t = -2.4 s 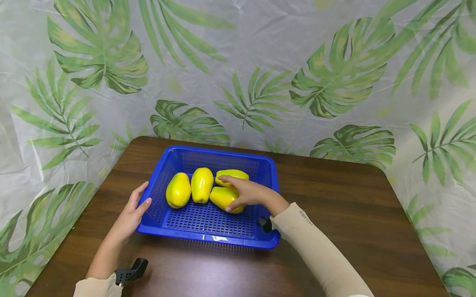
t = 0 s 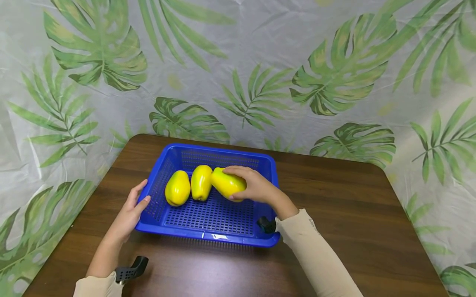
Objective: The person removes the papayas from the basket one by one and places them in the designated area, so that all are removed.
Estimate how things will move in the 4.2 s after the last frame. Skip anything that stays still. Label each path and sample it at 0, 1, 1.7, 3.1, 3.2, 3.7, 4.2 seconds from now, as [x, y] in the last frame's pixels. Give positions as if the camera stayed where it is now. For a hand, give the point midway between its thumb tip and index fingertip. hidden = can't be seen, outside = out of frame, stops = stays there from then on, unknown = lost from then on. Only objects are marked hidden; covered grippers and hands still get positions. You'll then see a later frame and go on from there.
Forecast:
yellow papaya: [229, 184] [257, 167] [287, 169] [299, 194] [299, 195] [299, 195] [295, 191]
right hand: [230, 184] [259, 167] [291, 168] [303, 190] [303, 190] [304, 189] [307, 184]

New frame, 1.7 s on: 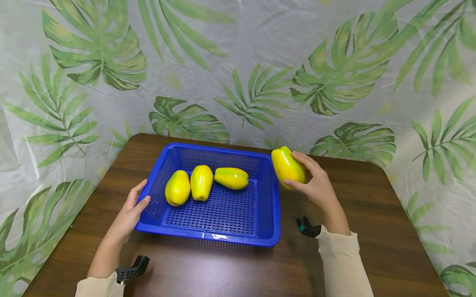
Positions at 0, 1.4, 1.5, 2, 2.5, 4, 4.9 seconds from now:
yellow papaya: [288, 168] [299, 194] [300, 194] [299, 194] [297, 190] stops
right hand: [291, 168] [303, 190] [303, 190] [304, 189] [308, 183] [283, 158] [245, 156]

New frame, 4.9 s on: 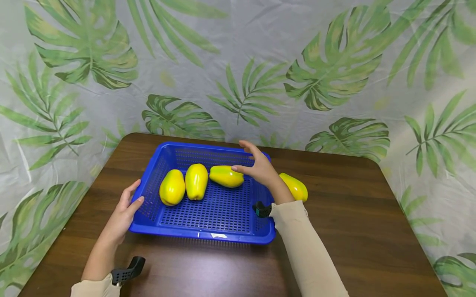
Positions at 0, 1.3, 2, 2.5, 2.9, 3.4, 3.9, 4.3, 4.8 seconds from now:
yellow papaya: [227, 177] [226, 176] [225, 175] [224, 170] [225, 165] [226, 160] [234, 155] [242, 151] [260, 154]
right hand: [239, 154] [229, 171] [228, 172] [228, 168] [229, 164] [231, 159] [240, 155] [249, 153] [267, 155]

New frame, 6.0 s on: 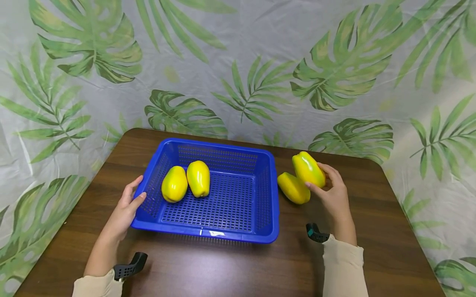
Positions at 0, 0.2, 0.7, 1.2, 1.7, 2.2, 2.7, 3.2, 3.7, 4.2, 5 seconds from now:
yellow papaya: [309, 171] [315, 173] [320, 182] [317, 189] stops
right hand: [314, 172] [319, 174] [324, 183] [322, 188] [324, 188] [325, 186] [326, 182] [327, 177] [327, 172] unknown

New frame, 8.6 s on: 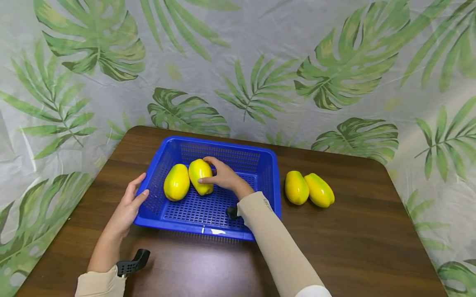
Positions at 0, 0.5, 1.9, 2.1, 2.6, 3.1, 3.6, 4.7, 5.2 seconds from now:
yellow papaya: [201, 177] [201, 178] [194, 160] [195, 155] [200, 146] [216, 141] [237, 143] [284, 166] [295, 181]
right hand: [204, 168] [203, 171] [199, 155] [201, 151] [208, 142] [225, 138] [247, 141] [293, 165] [303, 179]

